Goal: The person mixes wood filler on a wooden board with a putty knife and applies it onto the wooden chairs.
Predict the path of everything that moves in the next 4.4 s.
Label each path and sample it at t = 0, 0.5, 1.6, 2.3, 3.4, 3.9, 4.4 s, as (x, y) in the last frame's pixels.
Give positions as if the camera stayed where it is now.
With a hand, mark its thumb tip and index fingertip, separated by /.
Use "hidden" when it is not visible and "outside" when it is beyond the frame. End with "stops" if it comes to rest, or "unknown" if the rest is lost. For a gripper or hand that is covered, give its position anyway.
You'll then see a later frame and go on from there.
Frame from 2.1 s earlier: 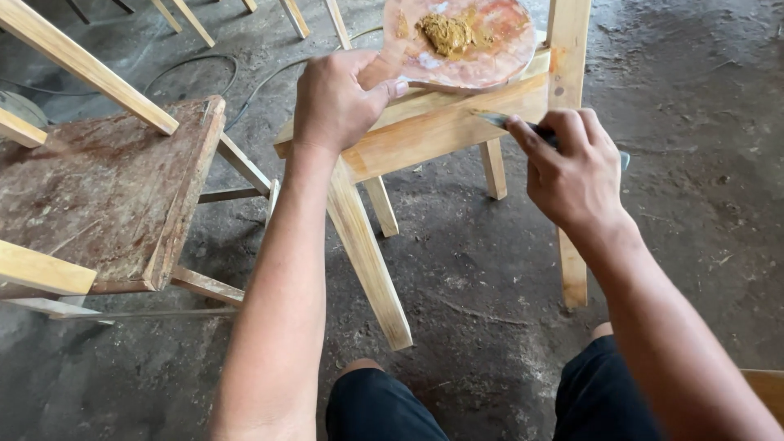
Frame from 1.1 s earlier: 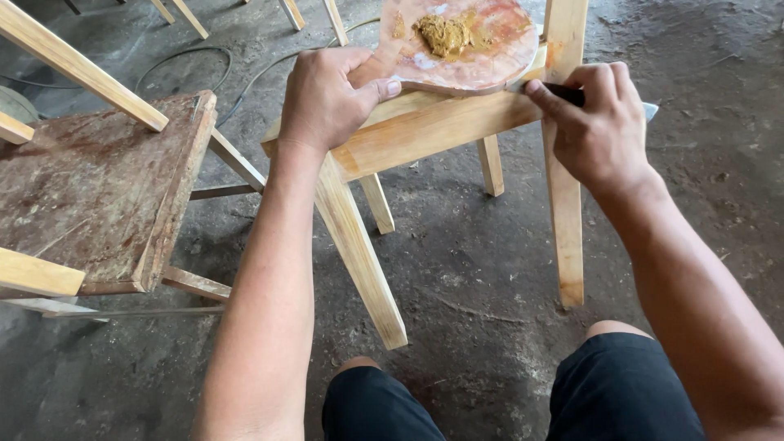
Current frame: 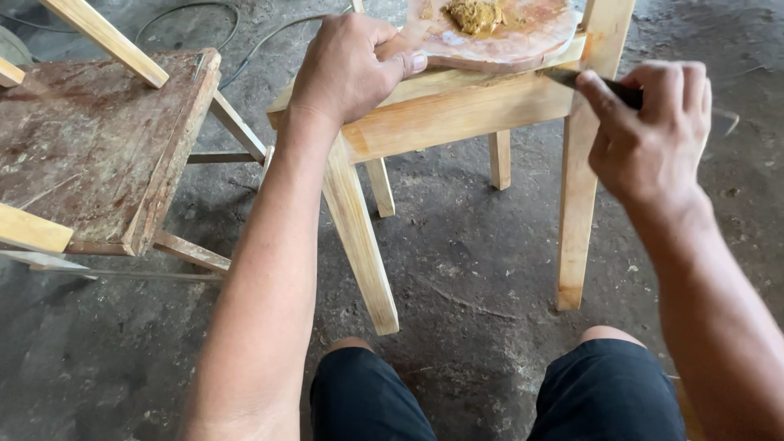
paddle-shaped wooden board with filler: (490, 22) (491, 27) (497, 40) (494, 41) (494, 43) (496, 47) (498, 48)
black-handled putty knife: (625, 94) (615, 114) (479, 161) (572, 147) (580, 151) (516, 156) (520, 154)
pale unfinished wooden chair: (456, 98) (457, 105) (466, 115) (468, 117) (466, 120) stops
left hand: (422, 59)/(395, 69) (424, 70)/(392, 75) (429, 90)/(400, 85) (429, 89)/(398, 88) (429, 86)/(405, 84) (430, 90)/(401, 90) (430, 91)/(400, 92)
right hand: (603, 90)/(581, 76) (596, 108)/(575, 95) (484, 187)/(491, 146) (562, 172)/(577, 133) (576, 168)/(594, 135) (506, 161)/(531, 129) (538, 133)/(554, 115)

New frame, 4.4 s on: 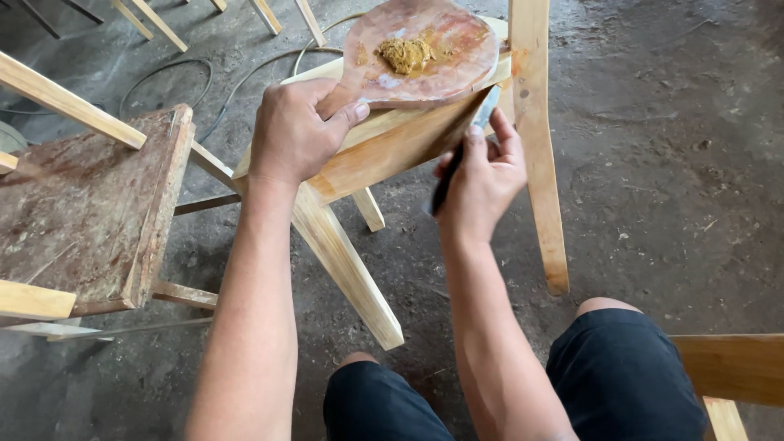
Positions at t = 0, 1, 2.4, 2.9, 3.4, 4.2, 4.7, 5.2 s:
paddle-shaped wooden board with filler: (418, 56) (411, 57) (423, 51) (415, 64) (399, 69) (384, 103) (550, 216) (440, 250)
black-handled putty knife: (463, 147) (442, 151) (505, 138) (509, 138) (390, 171) (594, 166) (655, 174) (718, 181)
pale unfinished wooden chair: (410, 127) (407, 127) (403, 138) (416, 140) (415, 125) (426, 156) (422, 121) (467, 168)
left hand: (366, 106)/(340, 111) (367, 104)/(343, 107) (365, 113)/(346, 113) (368, 112)/(346, 112) (367, 110)/(343, 106) (373, 156)/(348, 144) (473, 274)/(438, 251) (413, 326)/(373, 315)
right hand: (473, 125)/(487, 105) (455, 127)/(460, 114) (508, 145)/(505, 117) (503, 145)/(504, 121) (403, 186)/(397, 156) (593, 184)/(584, 184) (622, 195)/(612, 196) (691, 194)/(690, 193)

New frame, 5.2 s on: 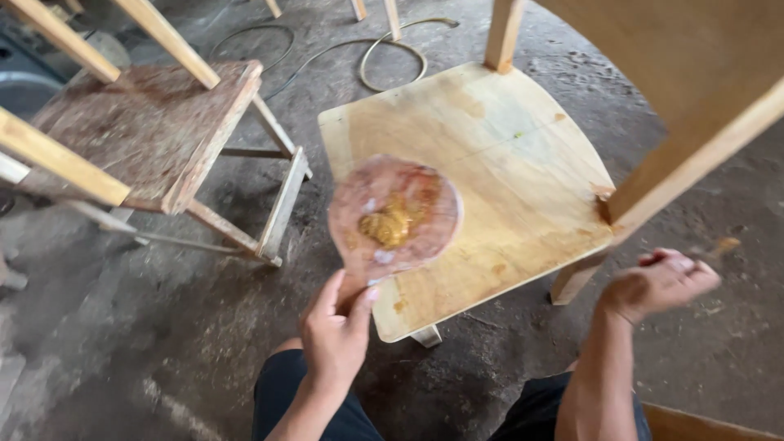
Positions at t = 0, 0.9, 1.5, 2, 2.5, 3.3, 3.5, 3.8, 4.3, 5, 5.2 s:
paddle-shaped wooden board with filler: (392, 220) (369, 338) (351, 360) (351, 360) (351, 360) (364, 353) (284, 359) (17, 322) (113, 199) (124, 183) (129, 185)
black-handled putty knife: (703, 254) (433, 279) (460, 258) (484, 262) (483, 174) (382, 259) (345, 236) (304, 242) (280, 254) (264, 243) (261, 248)
pale unfinished wooden chair: (478, 184) (478, 184) (476, 177) (403, 202) (371, 176) stops
left hand: (370, 290)/(342, 272) (386, 367)/(373, 365) (338, 168)/(366, 167) (316, 218)/(328, 209) (359, 296)/(357, 289) (369, 391)/(364, 392) (310, 417)/(299, 415) (116, 370)/(102, 385) (185, 243)/(156, 244) (192, 221)/(167, 221) (192, 224)/(169, 222)
right hand: (675, 259)/(674, 258) (435, 283)/(439, 274) (460, 271)/(462, 275) (498, 257)/(482, 261) (484, 180)/(487, 180) (392, 268)/(381, 252) (362, 245)/(350, 233) (321, 242)/(305, 233) (280, 252)/(268, 251) (274, 244)/(251, 248) (271, 245)/(250, 251)

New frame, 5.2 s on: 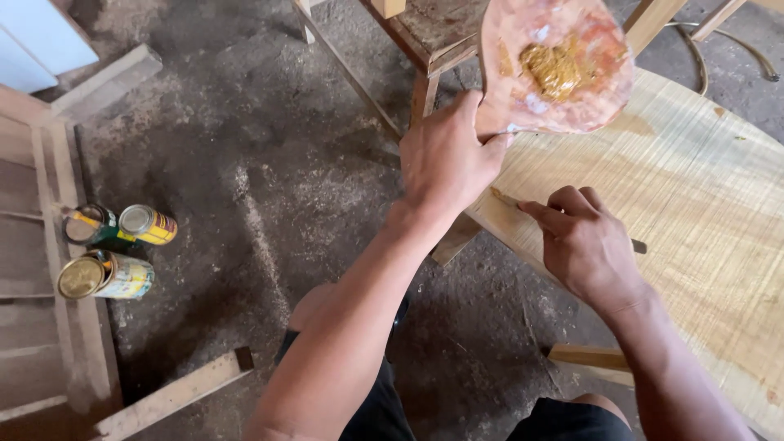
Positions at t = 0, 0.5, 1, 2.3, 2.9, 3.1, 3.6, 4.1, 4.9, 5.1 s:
paddle-shaped wooden board with filler: (554, 66) (546, 71) (541, 76) (583, 96) (511, 43) (521, 47) (518, 52) (505, 52) stops
black-handled putty knife: (537, 213) (528, 209) (534, 204) (603, 159) (560, 150) (557, 153) (565, 156) (556, 155) (546, 151) (556, 150)
left hand: (504, 134)/(482, 110) (503, 134)/(481, 111) (498, 134)/(480, 115) (523, 161)/(513, 137) (483, 120)/(460, 103) (490, 118)/(471, 102) (490, 122)/(472, 107) (481, 120)/(463, 109) stops
right hand: (549, 220)/(521, 205) (539, 215)/(518, 205) (546, 206)/(521, 199) (617, 178)/(606, 159) (577, 162)/(562, 149) (572, 166)/(555, 149) (577, 163)/(557, 154) (573, 163)/(553, 151) (569, 157)/(552, 141) (574, 158)/(555, 148)

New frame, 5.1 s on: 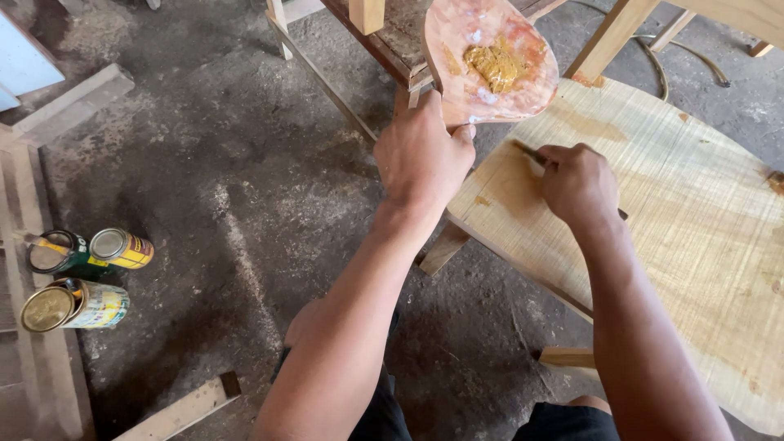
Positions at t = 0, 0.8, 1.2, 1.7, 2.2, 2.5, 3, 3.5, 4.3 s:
paddle-shaped wooden board with filler: (490, 64) (492, 60) (491, 70) (492, 76) (487, 75) (488, 70) (485, 85) (484, 96) (497, 97)
black-handled putty knife: (538, 157) (595, 125) (583, 119) (581, 116) (580, 118) (583, 111) (584, 113) (575, 114) (580, 109)
left hand: (466, 130)/(445, 118) (474, 126)/(439, 94) (471, 131)/(446, 112) (471, 133)/(447, 113) (469, 134)/(445, 116) (470, 130)/(447, 113) (460, 133)/(447, 116) (448, 141)/(437, 121) (461, 142)/(448, 121)
right hand: (555, 164)/(536, 155) (608, 133)/(595, 124) (593, 126)/(581, 113) (597, 125)/(579, 114) (594, 123)/(577, 111) (592, 121)/(578, 106) (598, 119)/(580, 110) (594, 121)/(577, 110) (601, 119)/(583, 108)

